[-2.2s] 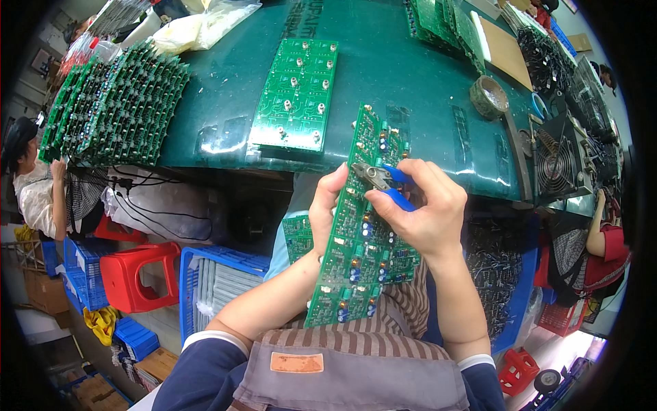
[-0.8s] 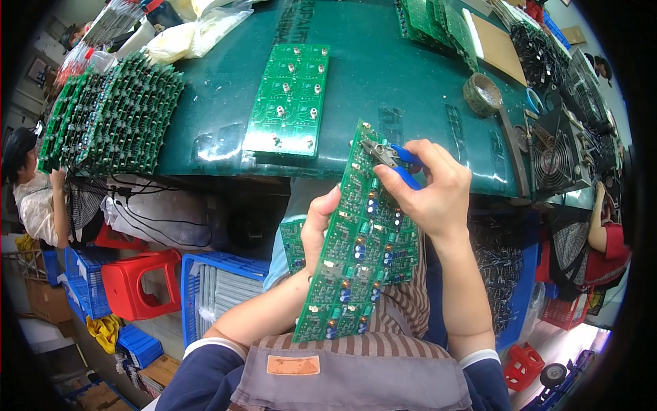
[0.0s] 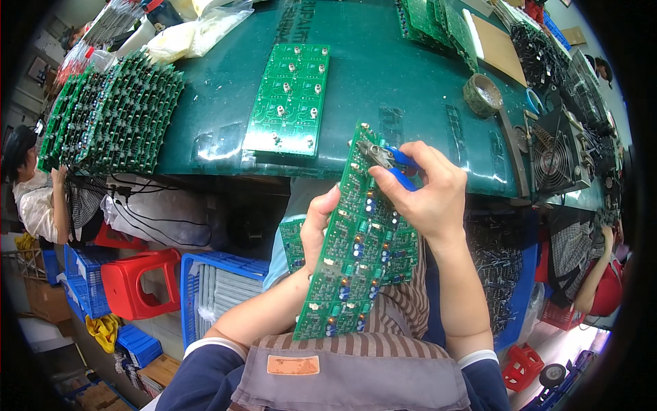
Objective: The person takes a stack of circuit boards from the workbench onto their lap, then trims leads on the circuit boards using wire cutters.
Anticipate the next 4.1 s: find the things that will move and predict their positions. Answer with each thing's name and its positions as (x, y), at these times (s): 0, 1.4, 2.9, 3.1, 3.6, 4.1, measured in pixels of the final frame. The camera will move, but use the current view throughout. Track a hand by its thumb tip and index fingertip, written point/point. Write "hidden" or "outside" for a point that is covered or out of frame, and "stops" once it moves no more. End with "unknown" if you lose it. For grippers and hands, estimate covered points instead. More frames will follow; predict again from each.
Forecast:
blue-handled wire cutters: (388, 161) (403, 167) (411, 255) (409, 254) (441, 250) (469, 223)
green circuit board panel: (351, 234) (356, 233) (291, 88) (289, 91) (294, 92) (294, 92)
green circuit board panel: hidden hidden (347, 263) (345, 264) (348, 262) (361, 250)
left hand: (331, 182)/(374, 175) (337, 189)/(394, 179) (262, 56)/(269, 52) (262, 58)/(262, 53) (265, 66)/(261, 61) (253, 64)/(247, 55)
right hand: (369, 171)/(401, 157) (382, 178)/(416, 158) (402, 257)/(417, 245) (402, 257)/(417, 243) (411, 250)/(424, 243) (440, 231)/(450, 217)

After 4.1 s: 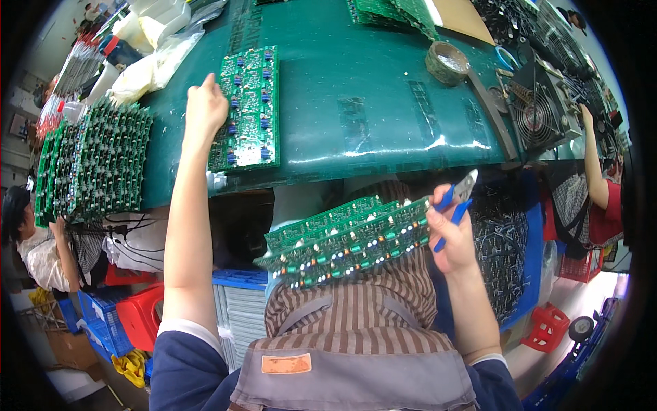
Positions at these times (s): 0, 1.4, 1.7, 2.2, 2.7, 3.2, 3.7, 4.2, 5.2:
blue-handled wire cutters: (456, 200) (391, 180) (387, 178) (384, 180) (379, 180) (370, 201) (365, 204) (363, 205) (351, 229)
green circuit board panel: (347, 247) (325, 236) (325, 236) (324, 236) (321, 232) (317, 227) (313, 225) (311, 222) (307, 215)
left hand: (214, 83)/(208, 76) (252, 191)/(344, 160) (253, 190)/(336, 166) (260, 184)/(334, 166) (270, 179)/(337, 168) (258, 175)/(336, 157) (255, 170)/(336, 143) unknown
right hand: (426, 213)/(434, 198) (370, 200)/(402, 166) (366, 194)/(401, 161) (361, 202)/(398, 169) (358, 199)/(392, 168) (354, 215)/(379, 179) (345, 224)/(375, 190) (344, 225)/(372, 184) (336, 250)/(361, 208)

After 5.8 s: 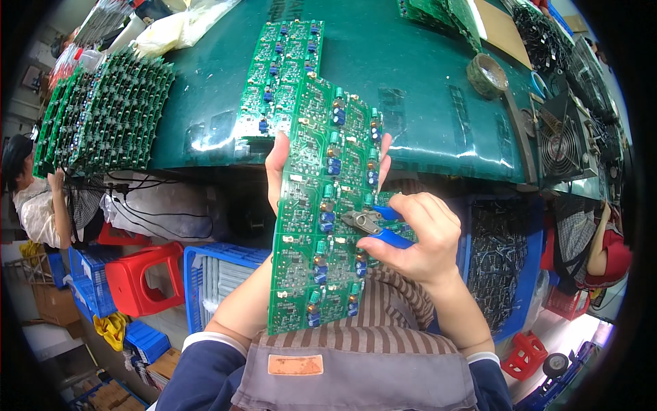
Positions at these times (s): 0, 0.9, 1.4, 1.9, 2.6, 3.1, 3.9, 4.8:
blue-handled wire cutters: (375, 224) (368, 242) (364, 244) (365, 244) (363, 256) (363, 258) (359, 259) (345, 255)
green circuit board panel: (328, 198) (317, 187) (317, 184) (314, 180) (304, 175) (301, 170) (304, 165) (322, 168)
left hand: (273, 125)/(363, 118) (255, 109)/(339, 93) (259, 106)/(342, 93) (260, 105)/(338, 95) (242, 93)/(319, 78) (241, 90)/(315, 78) (245, 91)/(318, 83) (269, 91)/(324, 90)
right hand: (353, 244)/(389, 207) (347, 261)/(382, 215) (344, 261)/(381, 221) (346, 264)/(379, 223) (345, 278)/(374, 233) (344, 278)/(375, 238) (341, 280)/(370, 238) (327, 280)/(356, 231)

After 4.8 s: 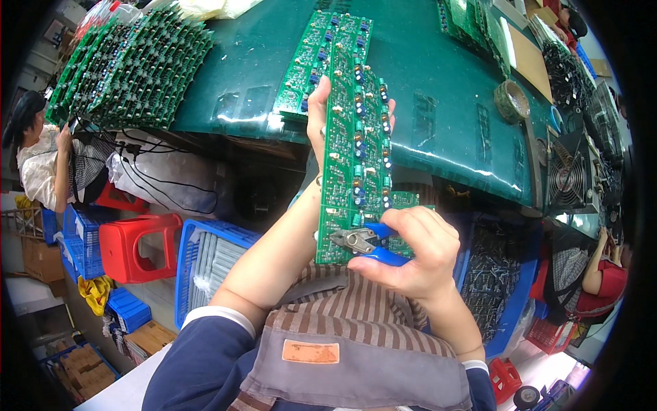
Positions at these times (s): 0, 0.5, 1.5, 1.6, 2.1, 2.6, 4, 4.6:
blue-handled wire cutters: (368, 241) (367, 243) (366, 241) (367, 242) (379, 205) (377, 205) (395, 184) (391, 188)
green circuit board panel: (355, 156) (360, 158) (358, 157) (357, 158) (367, 168) (367, 168) (377, 190) (374, 190)
left hand: (318, 73)/(369, 83) (324, 74)/(375, 85) (323, 75)/(369, 84) (322, 76)/(368, 84) (341, 86)/(385, 94) (340, 87)/(385, 96) (356, 102)/(407, 119) (353, 103)/(403, 117)
right hand: (346, 264)/(382, 220) (346, 267)/(381, 221) (345, 264)/(381, 221) (347, 264)/(383, 223) (362, 220)/(395, 186) (357, 220)/(390, 186) (376, 200)/(409, 170) (370, 207)/(407, 173)

